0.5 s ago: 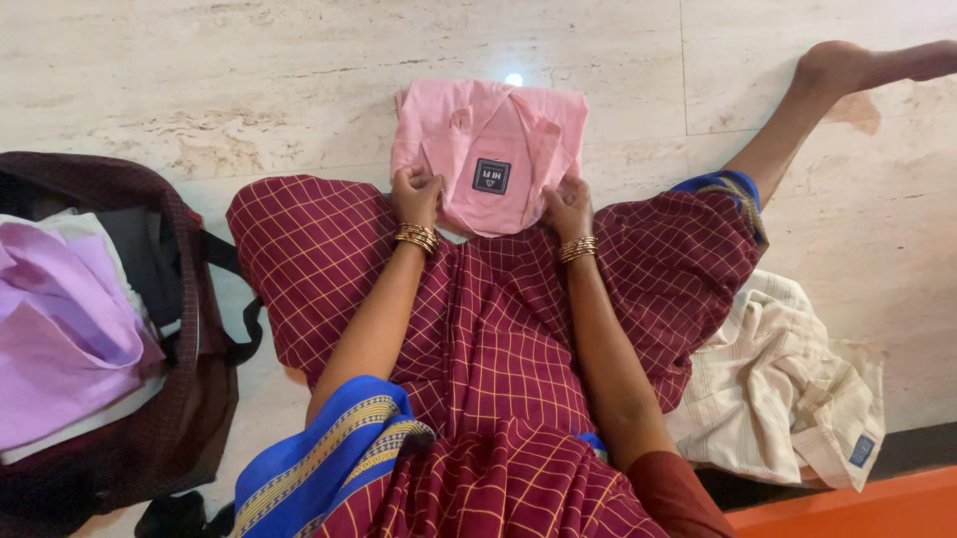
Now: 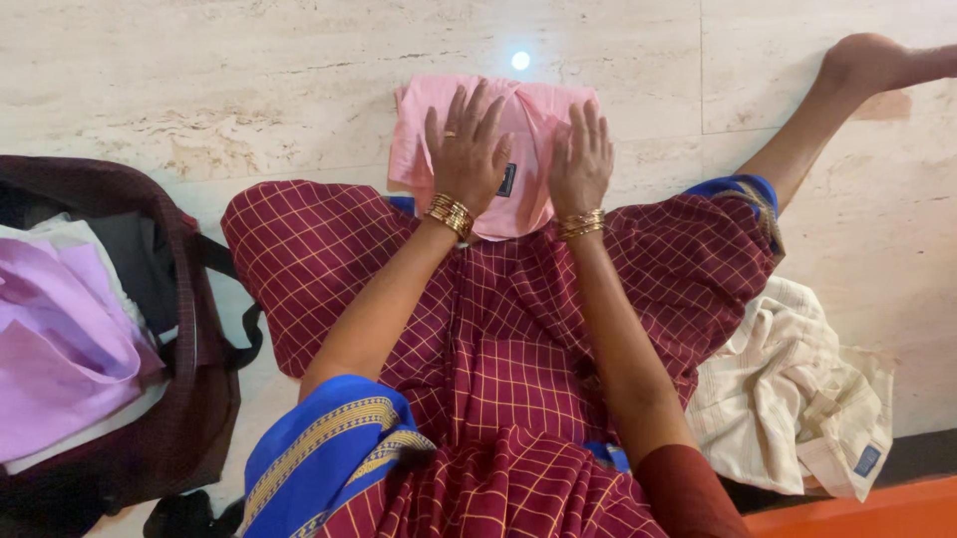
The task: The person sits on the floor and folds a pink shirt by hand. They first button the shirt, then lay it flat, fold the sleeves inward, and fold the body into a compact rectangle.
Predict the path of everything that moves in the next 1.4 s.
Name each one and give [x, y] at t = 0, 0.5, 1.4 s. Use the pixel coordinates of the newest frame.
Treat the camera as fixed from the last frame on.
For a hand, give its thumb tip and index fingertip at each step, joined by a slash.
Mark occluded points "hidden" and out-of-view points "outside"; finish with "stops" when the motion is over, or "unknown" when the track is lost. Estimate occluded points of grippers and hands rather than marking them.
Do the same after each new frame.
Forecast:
left hand: [511, 135]/[499, 94] [484, 128]/[471, 84] [459, 147]/[450, 139]
right hand: [558, 128]/[573, 101] [508, 124]/[529, 88] [555, 170]/[559, 157]

